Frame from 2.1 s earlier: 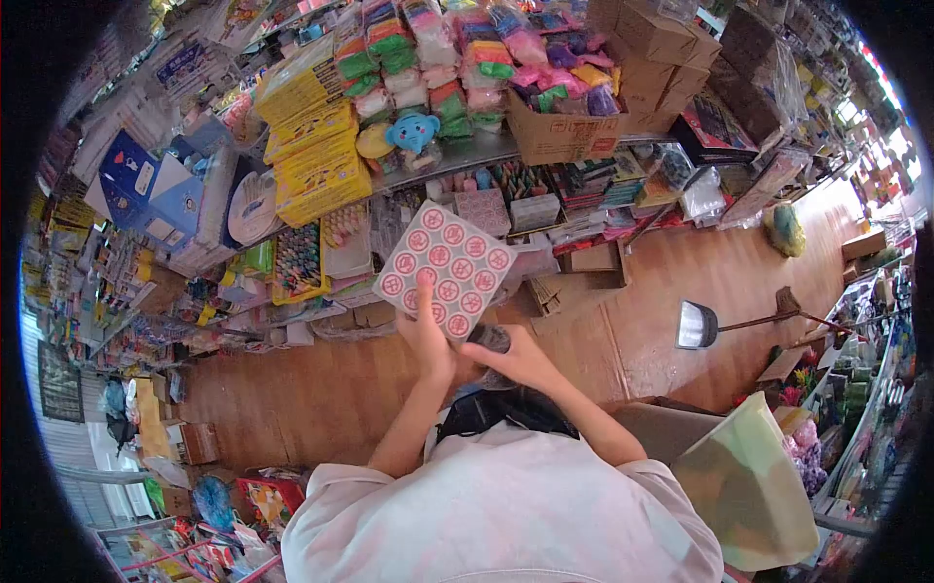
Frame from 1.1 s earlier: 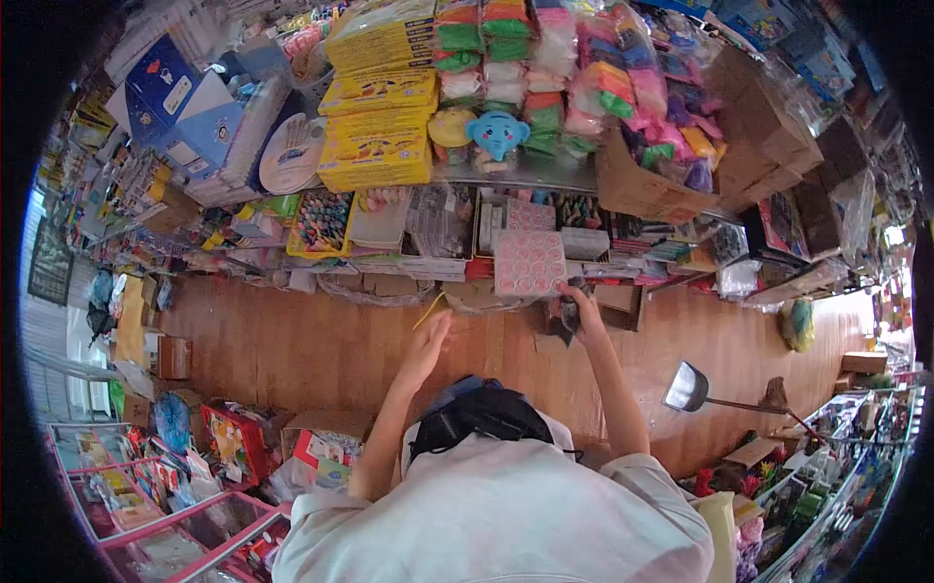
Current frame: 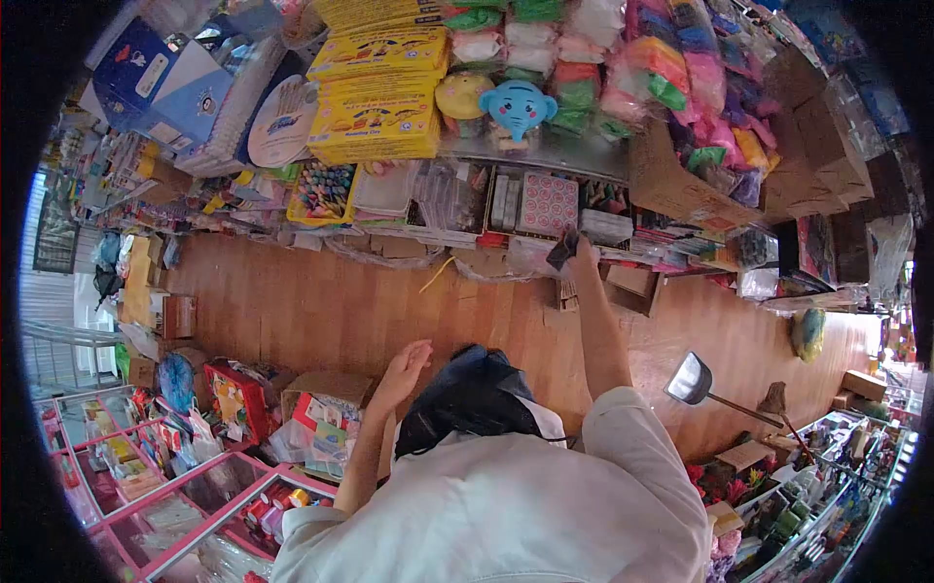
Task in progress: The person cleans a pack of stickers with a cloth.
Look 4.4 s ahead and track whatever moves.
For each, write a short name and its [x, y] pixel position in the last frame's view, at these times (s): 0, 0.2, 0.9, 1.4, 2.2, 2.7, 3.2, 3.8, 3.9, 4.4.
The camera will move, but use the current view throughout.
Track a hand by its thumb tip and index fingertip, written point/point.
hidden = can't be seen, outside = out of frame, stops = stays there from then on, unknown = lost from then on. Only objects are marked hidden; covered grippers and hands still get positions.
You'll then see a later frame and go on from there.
clear pack of round red and black character pieces: [606, 220] [606, 220] [606, 220] [609, 219] [568, 382] [529, 382] [534, 399] [552, 401] [558, 404] [556, 377]
dark gray cloth: [563, 249] [570, 263] [614, 242] [645, 227] [652, 399] [560, 399] [553, 404] [566, 429] [573, 422] [586, 423]
left hand: [423, 350]/[429, 343] [424, 361]/[431, 353] [423, 377]/[424, 369] [429, 371]/[430, 364] [526, 356]/[546, 338] [492, 368]/[512, 349] [488, 381]/[514, 361] [502, 370]/[534, 361] [507, 373]/[539, 362] [508, 355]/[537, 343]
right hand: [574, 235]/[569, 234] [578, 233]/[575, 233] [613, 224]/[611, 212] [638, 233]/[647, 215] [629, 394]/[663, 372] [563, 381]/[588, 347] [564, 361]/[593, 326] [585, 398]/[615, 366] [590, 385]/[625, 353] [594, 393]/[629, 363]

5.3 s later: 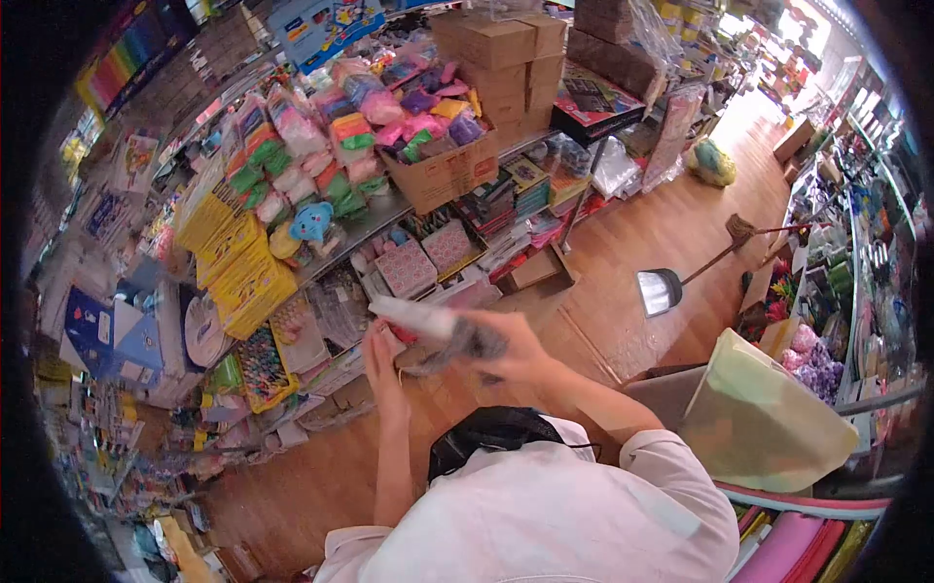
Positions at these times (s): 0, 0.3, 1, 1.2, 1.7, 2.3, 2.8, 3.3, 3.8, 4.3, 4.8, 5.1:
clear pack of round red and black character pieces: [414, 316] [437, 351] [415, 356] [421, 367] [433, 372] [443, 376] [448, 378] [445, 381] [437, 378] [433, 375] [440, 383] [430, 380]
dark gray cloth: [464, 345] [484, 346] [415, 379] [428, 335] [428, 338] [410, 377] [400, 388] [408, 380] [407, 381] [412, 364] [427, 346] [426, 380]
left hand: [377, 339]/[383, 321] [393, 356]/[406, 329] [369, 362]/[394, 334] [376, 365]/[401, 339] [382, 367]/[418, 348] [376, 371]/[413, 349] [389, 377]/[417, 357] [385, 379]/[412, 363] [381, 376]/[408, 357] [377, 370]/[411, 352] [383, 373]/[420, 356] [373, 376]/[402, 353]
right hand: [464, 362]/[450, 323] [472, 346]/[469, 330] [424, 396]/[391, 352] [439, 356]/[414, 309] [436, 355]/[405, 310] [417, 388]/[371, 351] [420, 391]/[374, 356] [412, 394]/[368, 365] [411, 402]/[369, 358] [420, 388]/[380, 343] [435, 364]/[402, 323] [437, 401]/[391, 374]

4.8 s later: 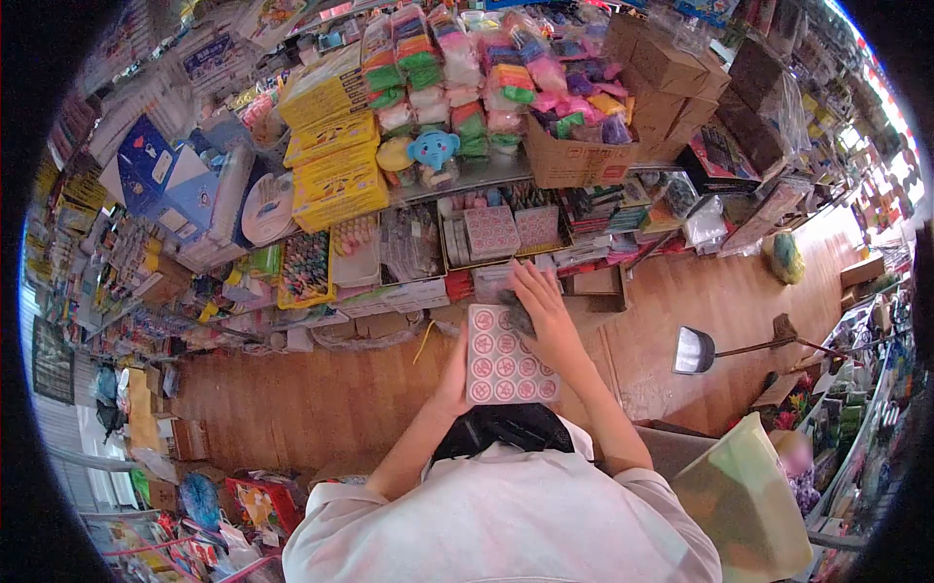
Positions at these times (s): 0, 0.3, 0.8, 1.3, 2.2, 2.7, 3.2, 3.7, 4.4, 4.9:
clear pack of round red and black character pieces: [512, 354] [502, 348] [503, 351] [499, 355] [500, 338] [513, 354] [524, 363] [524, 363] [525, 346] [508, 311]
dark gray cloth: [521, 315] [509, 347] [498, 353] [493, 350] [453, 362] [473, 346] [485, 339] [497, 341] [521, 328] [602, 339]
left hand: [463, 323]/[501, 321] [450, 322]/[485, 311] [449, 330]/[484, 320] [446, 331]/[482, 324] [434, 332]/[463, 319] [454, 327]/[486, 318] [470, 336]/[499, 330] [473, 333]/[505, 333] [478, 322]/[507, 316] [476, 284]/[496, 286]
right hand: [519, 334]/[509, 283] [506, 370]/[482, 328] [497, 375]/[476, 334] [494, 372]/[470, 331] [446, 394]/[418, 350] [474, 361]/[451, 323] [488, 348]/[471, 311] [497, 353]/[478, 316] [508, 341]/[494, 301] [605, 340]/[602, 316]

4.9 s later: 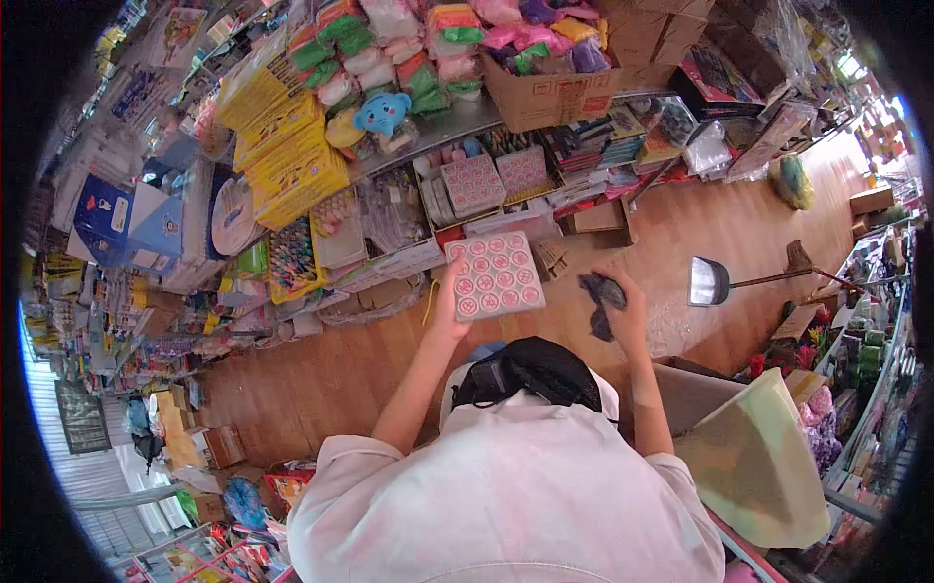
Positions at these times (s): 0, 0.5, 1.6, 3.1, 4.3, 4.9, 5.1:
clear pack of round red and black character pieces: [495, 275] [464, 182] stops
clear pack of round red and black character pieces: [522, 171] [522, 171] [526, 172] [519, 305] [511, 308] [529, 309] [544, 316]
dark gray cloth: [601, 299] [642, 356] [635, 409] [517, 319] [624, 312] [645, 326] [656, 311]
left hand: [452, 254]/[476, 251] [439, 168]/[433, 178] [516, 171]/[510, 152] [487, 312]/[486, 301] [478, 309]/[478, 300] [494, 306]/[495, 301] [516, 309]/[514, 304]
right hand: [605, 300]/[598, 273] [647, 352]/[646, 332] [640, 407]/[643, 390] [534, 360]/[516, 319] [638, 304]/[656, 300] [683, 317]/[668, 311] [679, 313]/[667, 305]

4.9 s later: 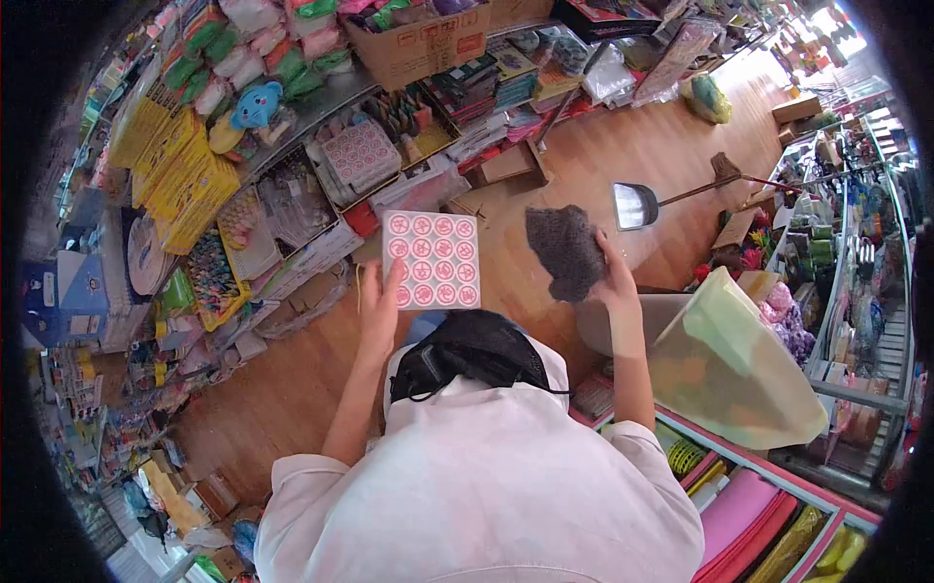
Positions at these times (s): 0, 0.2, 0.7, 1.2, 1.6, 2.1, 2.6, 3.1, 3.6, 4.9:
clear pack of round red and black character pieces: [432, 259] [450, 262] [463, 257] [449, 257] [448, 260] [458, 249] [469, 245] [478, 253] [478, 260] [421, 213]
dark gray cloth: [565, 251] [568, 229] [463, 252] [457, 255] [450, 253] [448, 239] [440, 209] [410, 219] [419, 228] [404, 270]
left hand: [395, 264]/[398, 260] [419, 262]/[418, 258] [422, 269]/[414, 250] [412, 273]/[407, 252] [412, 270]/[407, 252] [418, 266]/[418, 243] [410, 249]/[437, 238] [412, 265]/[426, 246] [414, 266]/[429, 251] [365, 250]/[397, 226]
right hand: [604, 232]/[586, 230] [594, 226]/[579, 221] [491, 290]/[491, 281] [490, 260]/[505, 224] [463, 308]/[455, 250] [449, 286]/[433, 236] [452, 251]/[434, 204] [439, 249]/[411, 198] [438, 255]/[403, 212] [437, 306]/[400, 273]

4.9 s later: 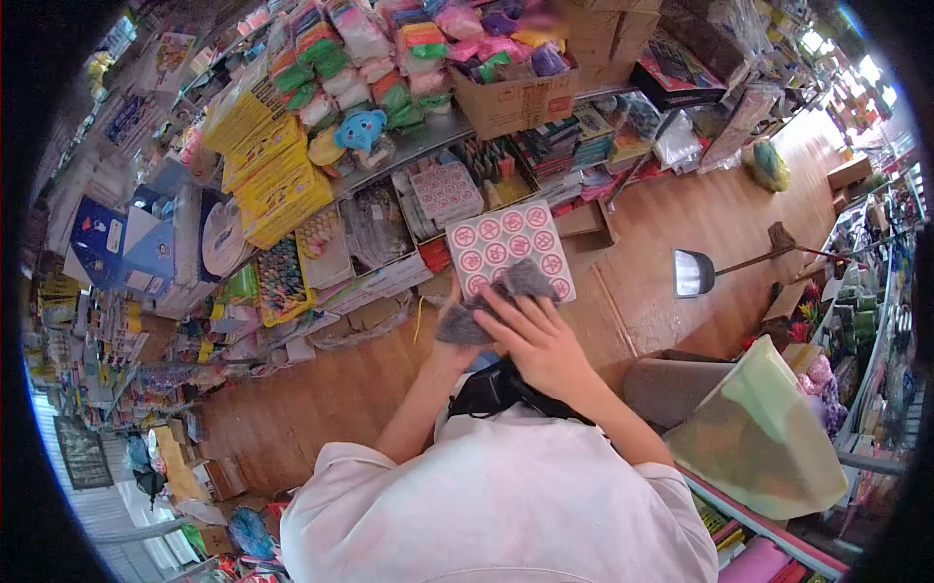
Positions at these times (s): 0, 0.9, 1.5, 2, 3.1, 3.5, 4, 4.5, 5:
clear pack of round red and black character pieces: [509, 258] [509, 285] [506, 276] [526, 289] [509, 295] [482, 284] [470, 277] [492, 283] [501, 275]
dark gray cloth: [492, 305] [501, 264] [496, 297] [576, 257] [482, 244] [472, 285] [471, 296] [475, 287] [479, 278]
left hand: [454, 282]/[486, 266] [460, 295]/[492, 282] [452, 288]/[480, 275] [480, 290]/[477, 268] [455, 289]/[484, 275] [432, 282]/[466, 266] [417, 276]/[456, 259] [434, 283]/[472, 270] [442, 289]/[469, 274]
right hand: [514, 342]/[489, 307] [526, 285]/[503, 247] [517, 337]/[486, 301] [560, 296]/[563, 270] [492, 273]/[476, 231] [492, 314]/[474, 274] [493, 330]/[473, 292] unknown

